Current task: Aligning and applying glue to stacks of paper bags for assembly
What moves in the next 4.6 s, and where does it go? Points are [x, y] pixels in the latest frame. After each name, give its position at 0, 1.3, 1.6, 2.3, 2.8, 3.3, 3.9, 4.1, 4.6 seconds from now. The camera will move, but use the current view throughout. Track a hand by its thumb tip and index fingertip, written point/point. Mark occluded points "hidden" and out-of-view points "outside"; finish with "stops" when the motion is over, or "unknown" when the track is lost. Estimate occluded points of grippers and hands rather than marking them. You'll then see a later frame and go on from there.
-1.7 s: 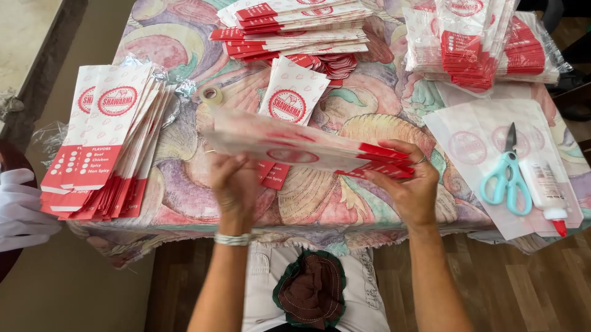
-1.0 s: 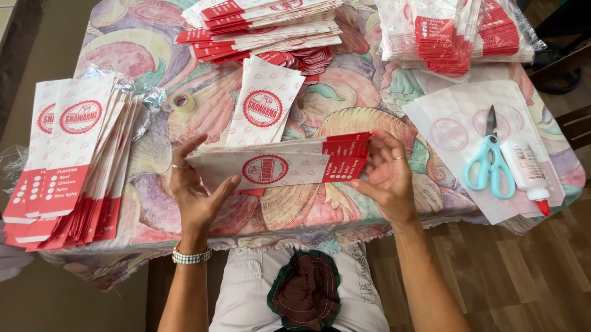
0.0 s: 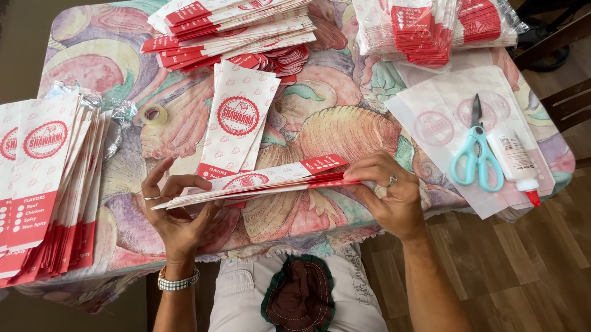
left hand: [223, 197]/[167, 159] [230, 209]/[172, 159] [228, 205]/[175, 163] [228, 204]/[180, 163] [227, 202]/[180, 161] [226, 206]/[180, 162] stops
right hand: [341, 184]/[341, 178] [374, 194]/[370, 180] [353, 197]/[354, 185] [348, 215]/[362, 177] [346, 199]/[362, 176] [355, 188]/[357, 177] [356, 198]/[356, 195] [364, 186]/[361, 176] [357, 183]/[353, 171]

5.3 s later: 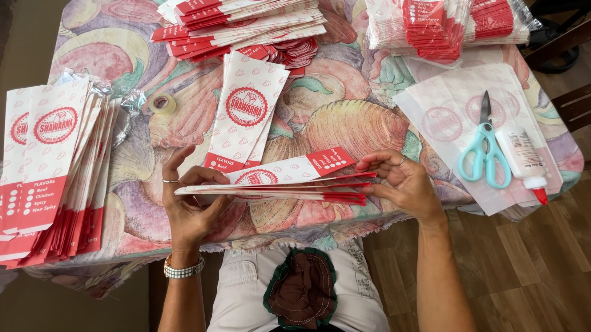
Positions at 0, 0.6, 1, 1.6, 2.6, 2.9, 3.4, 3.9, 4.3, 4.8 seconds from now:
stack of red and white shawarma bags: [273, 182] [273, 180] [273, 179] [272, 179] [270, 179] [271, 182] [271, 182] [271, 184] [271, 185] [249, 192]
left hand: [236, 193]/[189, 149] [236, 192]/[190, 148] [237, 193]/[190, 149] [234, 189]/[188, 146] [234, 190]/[194, 152] [231, 193]/[195, 158] [233, 190]/[195, 153] [232, 191]/[195, 158] [231, 190]/[195, 156] [361, 246]/[355, 203]
right hand: [363, 193]/[363, 164] [367, 178]/[362, 165] [364, 177]/[363, 174] [365, 171]/[360, 160] [367, 178]/[360, 158] [363, 174]/[358, 164] [361, 179]/[356, 171] [357, 205]/[361, 181] [357, 196]/[364, 179] [360, 222]/[395, 192]

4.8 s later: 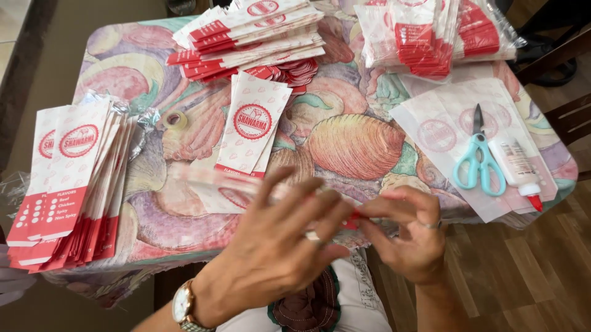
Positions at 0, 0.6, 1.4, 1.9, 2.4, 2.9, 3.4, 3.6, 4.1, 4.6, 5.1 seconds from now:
stack of red and white shawarma bags: [254, 198] outside [286, 326] [296, 266] [268, 218] [274, 212] [267, 217] [270, 217] [261, 122] [258, 138] [248, 179]
small stack of shawarma bags: [249, 129] [249, 129] [249, 129] [249, 129] [249, 129] [249, 129] [249, 129] [249, 129] [249, 129] [255, 148] hidden
left hand: [356, 245]/[350, 205] outside [296, 317]/[288, 314] [267, 273]/[269, 229] [217, 219]/[196, 189] [220, 221]/[196, 186] [233, 227]/[197, 191] [237, 228]/[225, 196] [201, 100]/[216, 120] [252, 135]/[242, 124] [201, 185]/[179, 163]
right hand: [358, 226]/[388, 197] outside/[327, 317] [304, 315]/[298, 298] [353, 253]/[348, 236] [343, 204]/[343, 197] [353, 195]/[349, 190] [328, 213]/[334, 192] [316, 220]/[297, 197] [256, 157]/[269, 138] [243, 173]/[288, 138] [305, 189]/[286, 171]

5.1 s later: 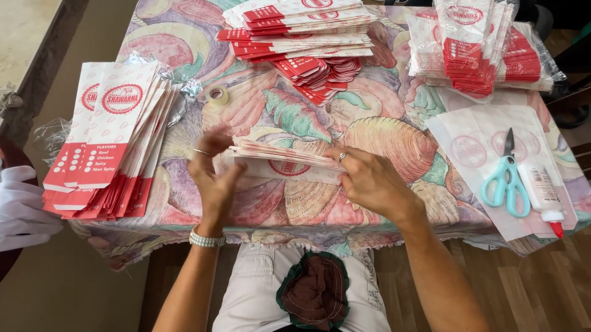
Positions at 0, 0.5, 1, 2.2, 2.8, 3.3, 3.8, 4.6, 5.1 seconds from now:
stack of red and white shawarma bags: [291, 161] [316, 173] [323, 169] [320, 212] [225, 285] [255, 309] [347, 147] [342, 150] [197, 115]
large pile of shawarma bags: [109, 140] [109, 140] [109, 140] [109, 140] [109, 140] [109, 140] [112, 137] [99, 119] [27, 123]
left hand: [246, 159]/[229, 134] [274, 172]/[263, 127] [279, 170]/[272, 131] [361, 241]/[353, 183] [327, 273]/[329, 267] [301, 287]/[307, 270] [161, 167]/[95, 124] [100, 152]/[95, 111] [16, 139]/[16, 125]
right hand: [343, 180]/[327, 160] [361, 186]/[396, 148] [383, 193]/[408, 155] [405, 233]/[425, 207] [338, 272]/[342, 260] [322, 266]/[298, 225] [390, 172]/[402, 169] [367, 175]/[366, 159] [224, 149]/[237, 115]

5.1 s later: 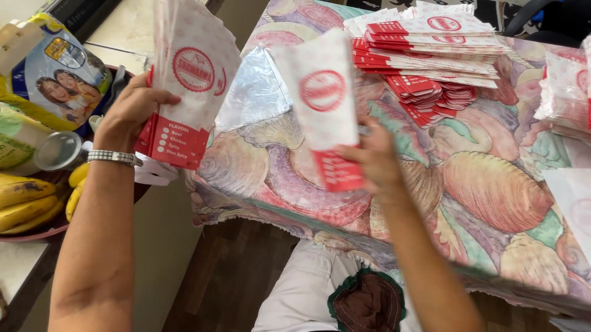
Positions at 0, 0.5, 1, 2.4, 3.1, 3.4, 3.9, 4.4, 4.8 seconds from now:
stack of red and white shawarma bags: [326, 111] [242, 110] [229, 162] hidden hidden hidden hidden hidden hidden
large pile of shawarma bags: [187, 88] [227, 67] [246, 107] [275, 137] stops
single shawarma paper bag: hidden hidden hidden [423, 161] [428, 168] [428, 169] [439, 178] [552, 209] [565, 208]
single shawarma paper bag: hidden hidden hidden [329, 132] [329, 132] [329, 132] [329, 132] [398, 161] [450, 178]
left hand: [177, 99]/[177, 88] [230, 119]/[230, 86] [263, 106]/[257, 98] [407, 242]/[410, 228] [410, 232]/[406, 233] [408, 232]/[411, 229] [373, 211]/[382, 214] [380, 225]/[406, 197] [441, 235]/[446, 213]
right hand: [335, 147]/[348, 119] [205, 149]/[241, 133] [306, 187]/[304, 169] [404, 236]/[409, 222] [414, 234]/[419, 236] [416, 233]/[421, 233] [421, 237]/[418, 222] [534, 270]/[527, 249] [542, 265]/[536, 249]

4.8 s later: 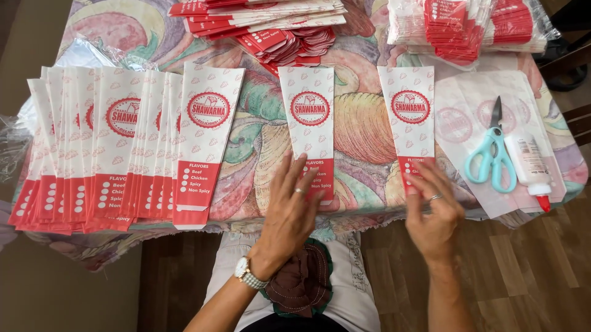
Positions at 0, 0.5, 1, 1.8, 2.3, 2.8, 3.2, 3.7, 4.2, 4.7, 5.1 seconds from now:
single shawarma paper bag: [411, 129] [412, 127] [412, 127] [427, 125] stops
single shawarma paper bag: [311, 133] [313, 135] [312, 136] [389, 127] stops
single shawarma paper bag: [204, 140] [204, 140] [204, 140] [204, 140] [204, 140] [289, 133] [298, 137] [310, 138] [310, 137] [310, 138] [323, 132]
left hand: [319, 193]/[319, 169] [320, 210]/[319, 206] [310, 200]/[313, 197] [389, 196]/[401, 169] [336, 193]/[348, 159] [313, 183]/[308, 148] [301, 206]/[305, 199] [309, 212]/[307, 204] [309, 201]/[309, 202] [302, 205]/[309, 199] [330, 202]/[335, 178]
right hand: [413, 186]/[404, 174] [325, 208]/[326, 202] [329, 200]/[331, 197] [425, 184]/[427, 169] [427, 186]/[429, 177] [387, 189]/[386, 181] [313, 209]/[310, 190] [319, 212]/[319, 205] [319, 204]/[322, 206] [321, 204]/[321, 199] [393, 189]/[391, 176]

